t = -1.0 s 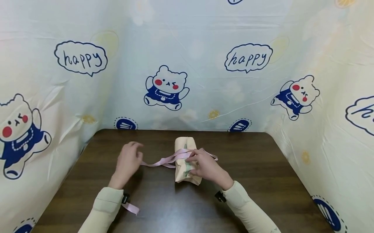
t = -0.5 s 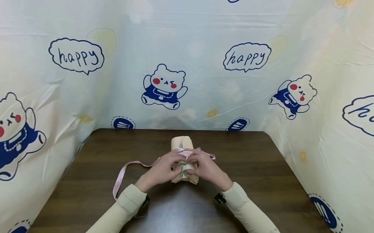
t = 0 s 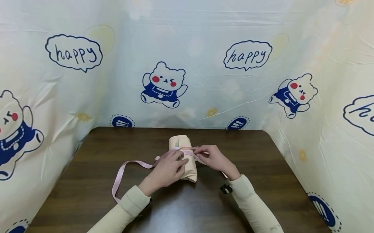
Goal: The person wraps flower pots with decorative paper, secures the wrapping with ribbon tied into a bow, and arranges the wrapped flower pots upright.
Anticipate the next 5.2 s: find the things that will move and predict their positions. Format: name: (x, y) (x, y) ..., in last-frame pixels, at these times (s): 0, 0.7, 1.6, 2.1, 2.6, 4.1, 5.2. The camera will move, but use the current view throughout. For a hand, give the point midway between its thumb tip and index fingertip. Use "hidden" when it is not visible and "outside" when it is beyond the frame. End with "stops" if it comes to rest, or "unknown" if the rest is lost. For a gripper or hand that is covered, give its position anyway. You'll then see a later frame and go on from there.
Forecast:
right hand: (189, 156) (196, 143) (257, 139) (220, 151) (188, 156) (188, 148) (189, 152)

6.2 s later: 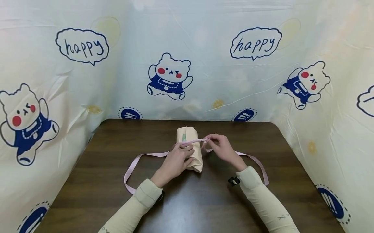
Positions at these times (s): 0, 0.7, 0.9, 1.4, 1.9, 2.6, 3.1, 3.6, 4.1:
left hand: (189, 155) (189, 155) (189, 155) (189, 155) (189, 156) (188, 156) (183, 152) (181, 151) (179, 154)
right hand: (199, 141) (220, 148) (221, 145) (224, 144) (249, 135) (196, 149) (190, 149) (190, 149) (194, 148)

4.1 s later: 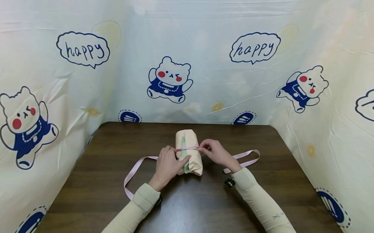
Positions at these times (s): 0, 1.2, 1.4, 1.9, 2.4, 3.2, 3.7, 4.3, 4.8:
pink ribbon: (189, 148) (189, 148) (189, 148) (188, 147) (189, 149) (189, 148) (190, 148) (192, 145) (193, 142)
left hand: (179, 157) (176, 160) (176, 160) (174, 154) (166, 154) (172, 146) (182, 134) (185, 138) (187, 138)
right hand: (194, 150) (200, 153) (200, 154) (197, 155) (199, 156) (199, 156) (196, 155) (193, 151) (189, 133)

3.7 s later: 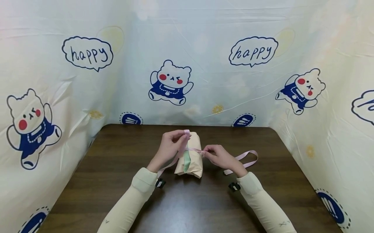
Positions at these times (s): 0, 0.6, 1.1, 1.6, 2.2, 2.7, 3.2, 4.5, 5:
pink ribbon: (191, 149) (193, 146) (194, 143) (189, 142) (188, 146) (186, 142) (188, 142) (194, 143) (195, 144)
right hand: (197, 156) (194, 151) (190, 134) (180, 136) (183, 150) (182, 147) (186, 145) (195, 144) (199, 144)

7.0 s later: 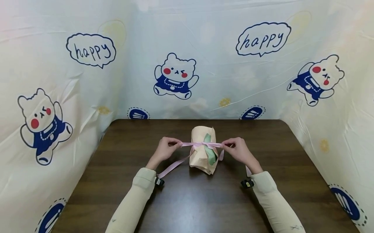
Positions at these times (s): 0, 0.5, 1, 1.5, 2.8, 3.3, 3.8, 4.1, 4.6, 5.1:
paper-wrapped flower pot: (203, 150) (202, 150) (202, 150) (203, 150) (199, 148) (201, 140) (202, 141) stops
pink ribbon: (203, 144) (201, 145) (201, 145) (201, 145) (198, 143) (201, 147) (202, 152) (203, 153) (205, 155) (204, 151)
left hand: (177, 145) (174, 147) (173, 148) (175, 148) (187, 151) (188, 144) (189, 145) (190, 146) (192, 147) (192, 144)
right hand: (216, 147) (216, 148) (216, 149) (216, 153) (203, 155) (205, 147) (204, 150) (205, 151) (206, 152) (205, 148)

